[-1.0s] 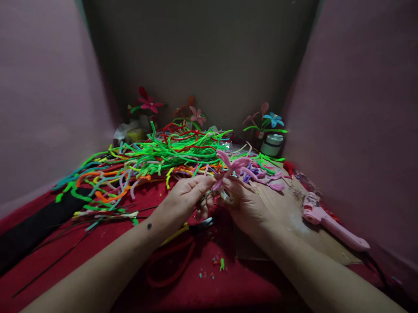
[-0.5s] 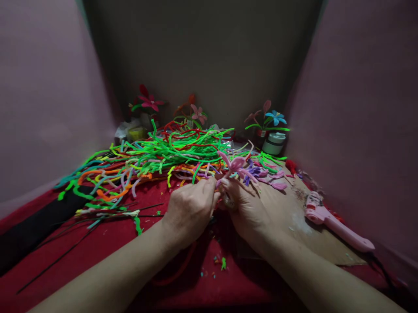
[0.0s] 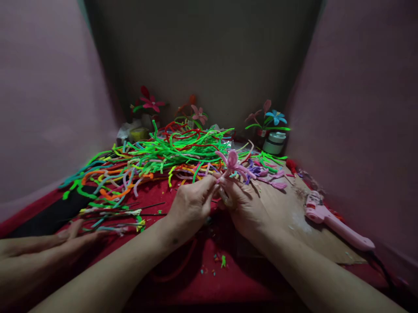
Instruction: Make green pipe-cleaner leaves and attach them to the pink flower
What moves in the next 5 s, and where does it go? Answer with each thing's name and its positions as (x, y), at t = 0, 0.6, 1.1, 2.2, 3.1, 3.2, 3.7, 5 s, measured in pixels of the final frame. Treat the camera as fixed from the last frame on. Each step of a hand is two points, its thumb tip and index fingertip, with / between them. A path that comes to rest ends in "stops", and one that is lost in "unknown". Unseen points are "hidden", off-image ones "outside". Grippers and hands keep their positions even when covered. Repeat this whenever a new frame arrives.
pink pipe-cleaner flower: (230, 170) (228, 165) (232, 169) (242, 169) (237, 171) stops
bunch of wire stems with pipe-cleaner scraps: (111, 213) (111, 213) (111, 213) (111, 213) (111, 213) (112, 219) (130, 211) (136, 207)
white stamen bundle: hidden (97, 248) (97, 248) (97, 248) (109, 244) (114, 231) hidden hidden
left hand: (217, 188)/(221, 192) (221, 183)/(221, 192) (220, 185)/(224, 195) (214, 176)/(216, 182) (104, 243)/(102, 250) (107, 236)/(113, 231) (120, 216)/(129, 214) (95, 231)/(87, 242)
right hand: (224, 181)/(218, 178) (225, 179)/(214, 176) (226, 183)/(222, 185) (231, 175)/(219, 173) (230, 178)/(220, 175) stops

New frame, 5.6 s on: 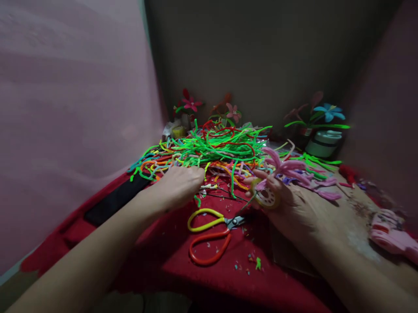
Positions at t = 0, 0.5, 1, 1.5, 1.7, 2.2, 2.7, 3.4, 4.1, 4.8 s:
pink pipe-cleaner flower: (279, 169) (276, 169) (278, 170) (277, 172) (273, 168) (268, 167) (269, 169) (267, 171) (268, 168) (272, 173)
left hand: (193, 182)/(193, 186) (240, 172)/(235, 177) (259, 187)/(264, 190) (261, 184)/(261, 194) (261, 179)/(258, 188) (254, 184)/(260, 187) (258, 192)/(254, 193) (250, 192)/(249, 196) (260, 183)/(257, 194) (253, 188)/(258, 192)
right hand: (268, 178)/(256, 172) (269, 176)/(259, 173) (267, 178)/(259, 178) (265, 178)/(256, 186) (264, 179)/(251, 183) (260, 184)/(254, 182) (262, 182)/(257, 179) (262, 184)/(256, 179) (261, 185)/(255, 181) (260, 184)/(257, 176)

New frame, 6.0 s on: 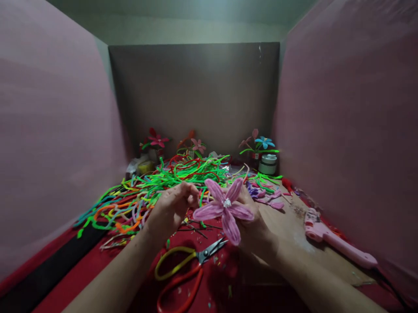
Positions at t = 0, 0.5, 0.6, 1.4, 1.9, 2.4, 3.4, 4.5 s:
pink pipe-cleaner flower: (226, 205) (211, 226) (211, 228) (197, 254) (219, 212) (221, 204) (227, 197) (232, 195)
left hand: (188, 184)/(196, 196) (203, 199)/(199, 214) (203, 199)/(198, 215) (211, 219)/(205, 232) (196, 206)/(197, 219) (192, 200)/(202, 224) (229, 238)/(230, 235) (217, 212)/(221, 217)
right hand: (223, 210)/(214, 212) (213, 223)/(206, 224) (214, 224)/(206, 226) (210, 237)/(209, 243) (219, 218)/(217, 223) (224, 213)/(220, 219) (227, 205)/(222, 208) (220, 205)/(213, 201)

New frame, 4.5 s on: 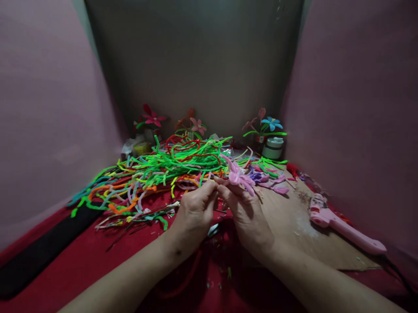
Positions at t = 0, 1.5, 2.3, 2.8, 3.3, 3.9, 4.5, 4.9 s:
pink pipe-cleaner flower: (235, 177) (235, 184) (225, 182) (225, 180) (234, 174) (236, 167) (221, 179) (224, 181)
yellowish thread spool: hidden hidden hidden hidden hidden (234, 197) (224, 210) (223, 212)
left hand: (218, 195)/(223, 200) (217, 201)/(223, 194) (233, 209)/(236, 227) (235, 213)/(236, 227) (233, 214)/(223, 231) (214, 187)/(206, 208) (206, 184)/(207, 172) (205, 183)/(207, 179)
right hand: (222, 188)/(213, 183) (229, 192)/(225, 188) (229, 191)/(224, 193) (228, 192)/(223, 188) (230, 188)/(222, 187) (233, 182)/(227, 184) (226, 200)/(219, 201) (228, 201)/(220, 207)

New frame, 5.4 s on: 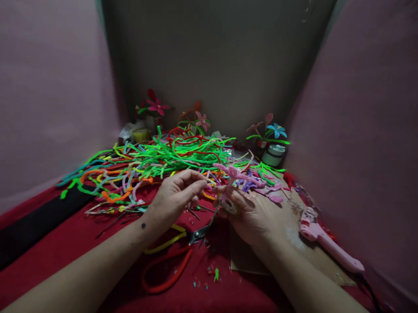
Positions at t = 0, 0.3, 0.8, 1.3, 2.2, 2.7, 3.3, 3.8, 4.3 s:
pink pipe-cleaner flower: (233, 177) (236, 178) (234, 180) (228, 178) (230, 186) (230, 191) (231, 186) (229, 187) (228, 183)
left hand: (208, 184)/(208, 185) (227, 208)/(224, 205) (226, 197)/(218, 209) (219, 198)/(218, 206) (211, 208)/(220, 207) (228, 198)/(219, 212) (229, 195)/(221, 210) (227, 215)/(222, 221) (232, 212)/(224, 222)
right hand: (230, 191)/(221, 192) (229, 191)/(220, 187) (222, 197)/(217, 192) (225, 197)/(217, 191) (226, 201)/(223, 202) (227, 202)/(225, 197) (227, 198)/(225, 192) stops

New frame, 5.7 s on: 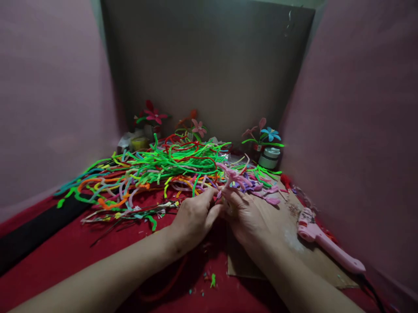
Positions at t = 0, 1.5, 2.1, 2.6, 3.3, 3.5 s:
left hand: (221, 205)/(221, 198) (212, 205)/(216, 207) (216, 196)/(218, 206) (212, 201)/(214, 213) (215, 213)/(216, 209) (209, 210)/(210, 214)
right hand: (226, 191)/(221, 188) (217, 197)/(212, 190) (215, 195)/(207, 191) (218, 198)/(215, 197) stops

